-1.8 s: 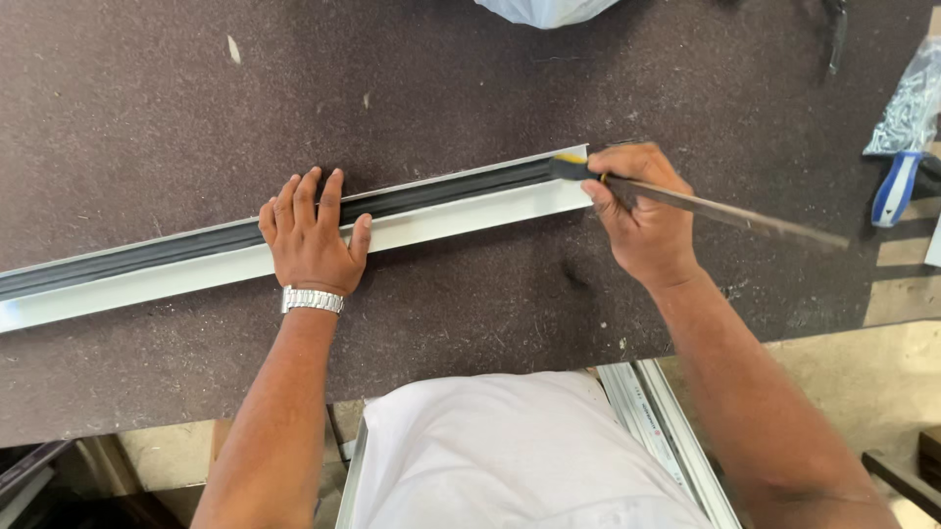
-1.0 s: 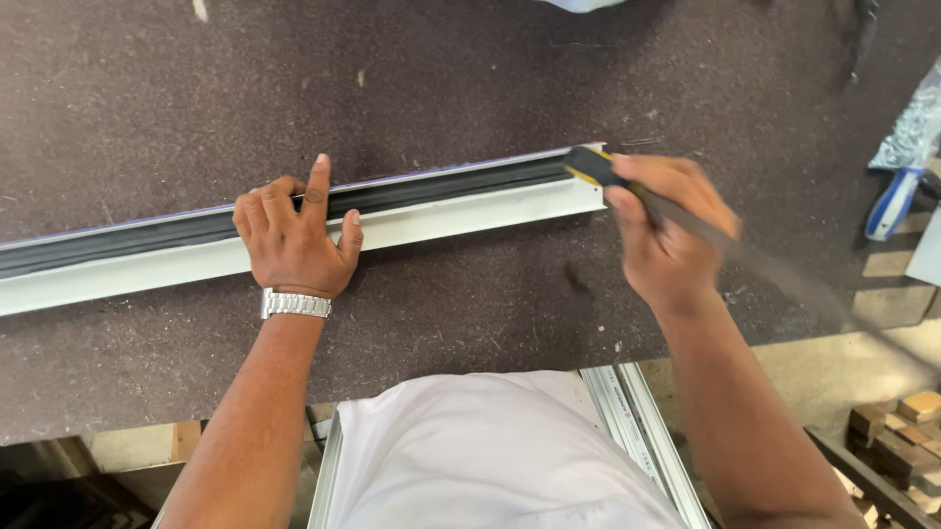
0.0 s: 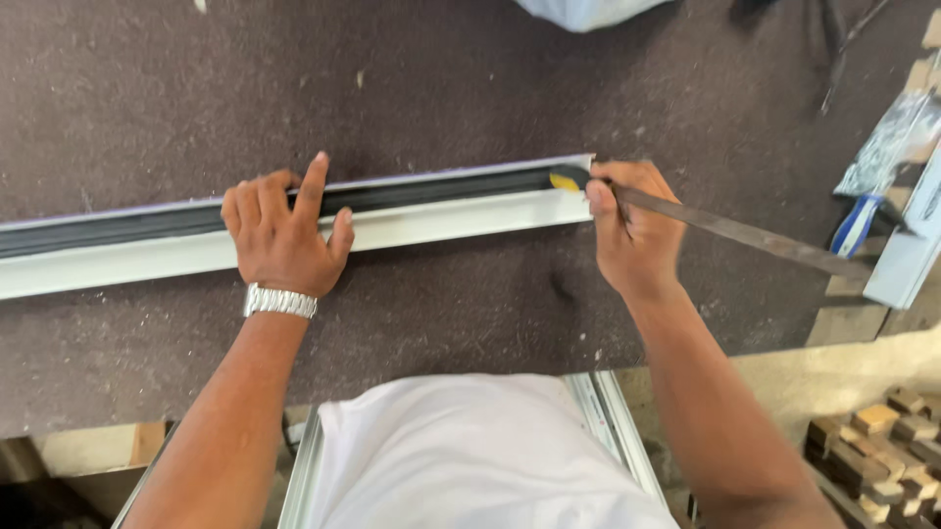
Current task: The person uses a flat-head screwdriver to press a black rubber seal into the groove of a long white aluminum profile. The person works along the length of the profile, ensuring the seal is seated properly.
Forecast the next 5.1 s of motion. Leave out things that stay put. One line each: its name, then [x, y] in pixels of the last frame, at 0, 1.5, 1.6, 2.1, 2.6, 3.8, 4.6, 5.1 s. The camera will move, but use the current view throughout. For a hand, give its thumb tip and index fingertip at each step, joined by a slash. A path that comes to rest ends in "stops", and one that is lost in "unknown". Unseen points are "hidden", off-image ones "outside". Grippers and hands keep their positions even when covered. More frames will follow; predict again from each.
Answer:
long metal tool with black and yellow handle: [706, 222] [688, 235] [729, 244] [688, 270] [671, 268] [643, 227] [613, 196] [613, 201]
long white aluminum profile with black rubber seal: [291, 228] [297, 214] [295, 215] [282, 220] [286, 226] [275, 215] [281, 233] [283, 239]
left hand: [347, 200]/[324, 151] [348, 198]/[320, 153] [347, 200]/[323, 149] [341, 203]/[313, 154] [344, 199]/[315, 151] [366, 205]/[326, 166] [350, 202]/[320, 184] [353, 206]/[325, 187]
right hand: [599, 181]/[603, 171] [586, 186]/[601, 172] [596, 178]/[601, 168] [580, 184]/[575, 175] [563, 184]/[560, 170] [664, 214]/[632, 170] [587, 207]/[602, 198] [587, 202]/[608, 196]

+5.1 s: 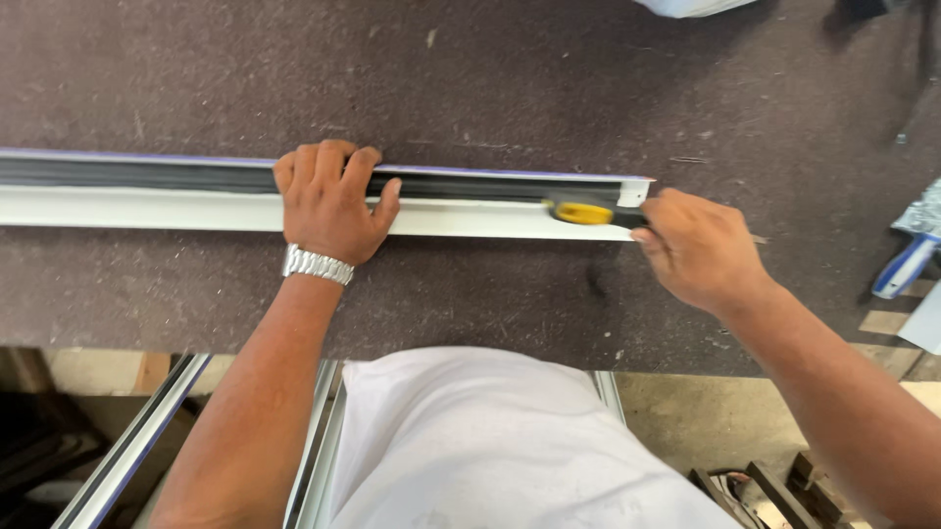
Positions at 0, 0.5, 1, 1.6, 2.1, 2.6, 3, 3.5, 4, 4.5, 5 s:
long metal tool with black and yellow handle: [654, 222] [651, 215] [800, 182] [701, 245] [714, 288] [684, 300] [665, 284] [648, 260] [634, 269] [608, 286] [595, 282]
long white aluminum profile with black rubber seal: [324, 197] [320, 189] [317, 182] [320, 187] [321, 179] [314, 175] [308, 178] [280, 156] [275, 151] [262, 149] [268, 148]
left hand: [397, 177]/[373, 154] [392, 175]/[369, 151] [395, 166]/[370, 143] [416, 226]/[390, 148] [412, 225]/[392, 152] [410, 223]/[391, 147] [415, 214]/[407, 131] [346, 205]/[351, 100] [351, 208]/[354, 104] stops
right hand: [628, 218]/[650, 216] [626, 224]/[645, 215] [734, 156]/[728, 122] [587, 190]/[593, 183] [569, 197]/[573, 183] [556, 198]/[563, 182] [573, 183]/[581, 172] [569, 178]/[575, 177] [555, 175]/[566, 172] [537, 179]/[549, 176] [525, 176]/[538, 175]

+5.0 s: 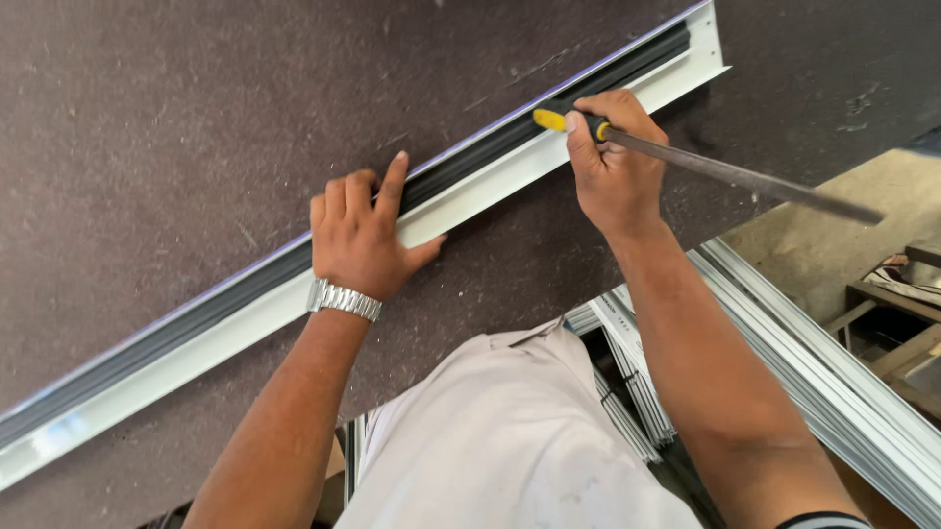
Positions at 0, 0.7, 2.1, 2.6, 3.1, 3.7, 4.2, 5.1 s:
long metal tool with black and yellow handle: [703, 166] [702, 170] [690, 217] [685, 239] [704, 221] [683, 174] [747, 143] [795, 115]
long white aluminum profile with black rubber seal: [353, 238] [365, 231] [357, 237] [360, 242] [357, 236] [358, 242] [366, 240] [421, 218]
left hand: [436, 245]/[401, 156] [442, 238]/[418, 156] [445, 231]/[418, 149] [446, 238]/[424, 151] [446, 234]/[423, 151] [448, 233]/[421, 152] [446, 239]/[417, 157] [394, 277]/[300, 229]
right hand: [583, 121]/[593, 113] [585, 127]/[585, 114] [556, 132]/[563, 122] [548, 143]/[551, 130] [568, 123]/[574, 112] [589, 118]/[596, 103] [655, 84]/[662, 76] [629, 85]/[635, 76]

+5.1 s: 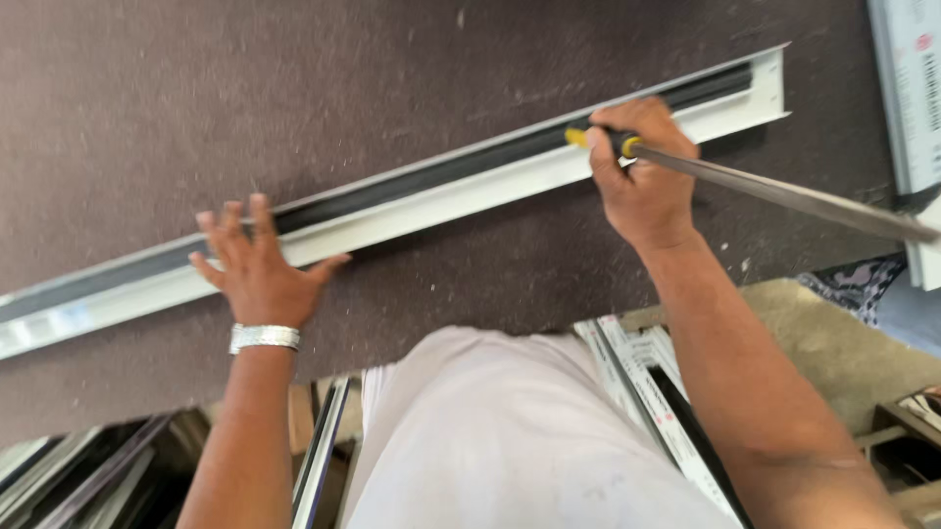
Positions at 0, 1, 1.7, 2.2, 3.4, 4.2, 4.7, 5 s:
long metal tool with black and yellow handle: [743, 181] [726, 183] [680, 208] [676, 211] [635, 208] [614, 228] [615, 206] [623, 198]
long white aluminum profile with black rubber seal: [382, 207] [394, 186] [380, 192] [387, 193] [368, 195] [362, 189] stops
left hand: [343, 259]/[257, 192] [330, 248]/[246, 184] [334, 242]/[249, 176] [337, 242]/[253, 178] [332, 254]/[271, 183] [216, 276]/[170, 212] stops
right hand: [588, 117]/[594, 109] [582, 114]/[580, 108] [562, 122]/[560, 106] [559, 124]/[560, 110] [540, 122]/[542, 108] [541, 131]/[550, 111] [550, 124]/[555, 106] [556, 120]/[558, 106]

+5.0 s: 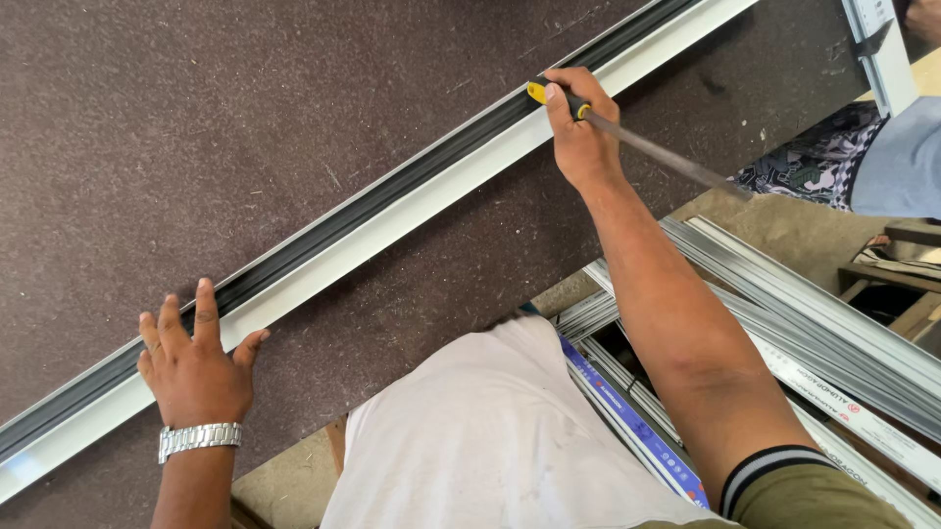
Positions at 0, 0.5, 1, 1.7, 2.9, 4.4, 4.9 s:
long metal tool with black and yellow handle: [635, 141] [636, 143] [627, 148] [622, 158] [619, 147] [590, 110] [591, 108]
long white aluminum profile with black rubber seal: [375, 213] [380, 216] [373, 220] [380, 219] [401, 201] [376, 200] [377, 194]
left hand: [268, 334]/[205, 283] [268, 337]/[208, 287] [270, 335]/[209, 285] [275, 332]/[216, 280] [478, 192]/[454, 155] [450, 196]/[426, 149] [450, 194]/[425, 147]
right hand: [559, 91]/[555, 81] [556, 95]/[552, 84] [544, 105]/[540, 98] [537, 109]/[532, 104] [519, 135]/[518, 115] [502, 124]/[502, 104] [493, 131]/[494, 107]

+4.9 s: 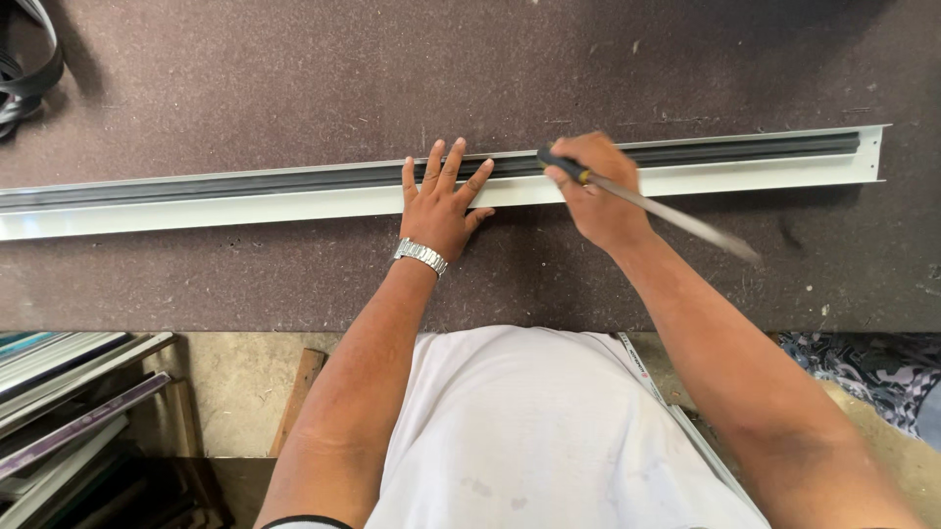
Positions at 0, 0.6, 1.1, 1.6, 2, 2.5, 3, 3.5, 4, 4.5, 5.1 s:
long metal tool with black and yellow handle: [644, 203] [630, 177] [610, 193] [640, 194] [641, 200] [659, 218] [627, 232] [578, 259] [567, 250] [542, 251] [506, 246]
long white aluminum profile with black rubber seal: [426, 185] [426, 185] [422, 185] [425, 184] [420, 185] [423, 193] [405, 190] [403, 191] [391, 187] stops
left hand: [489, 218]/[488, 168] [493, 214]/[493, 164] [491, 214]/[491, 163] [489, 216]/[491, 165] [486, 211]/[493, 160] [416, 222]/[434, 177] stops
right hand: [542, 178]/[553, 158] [542, 171]/[549, 157] [530, 176]/[540, 157] [551, 168]/[561, 155] [532, 160]/[543, 140] [539, 156]/[550, 143] [524, 153]/[533, 144] [494, 163]/[505, 151] [481, 152]/[489, 144] [467, 163]/[474, 150] [440, 166]/[449, 149]

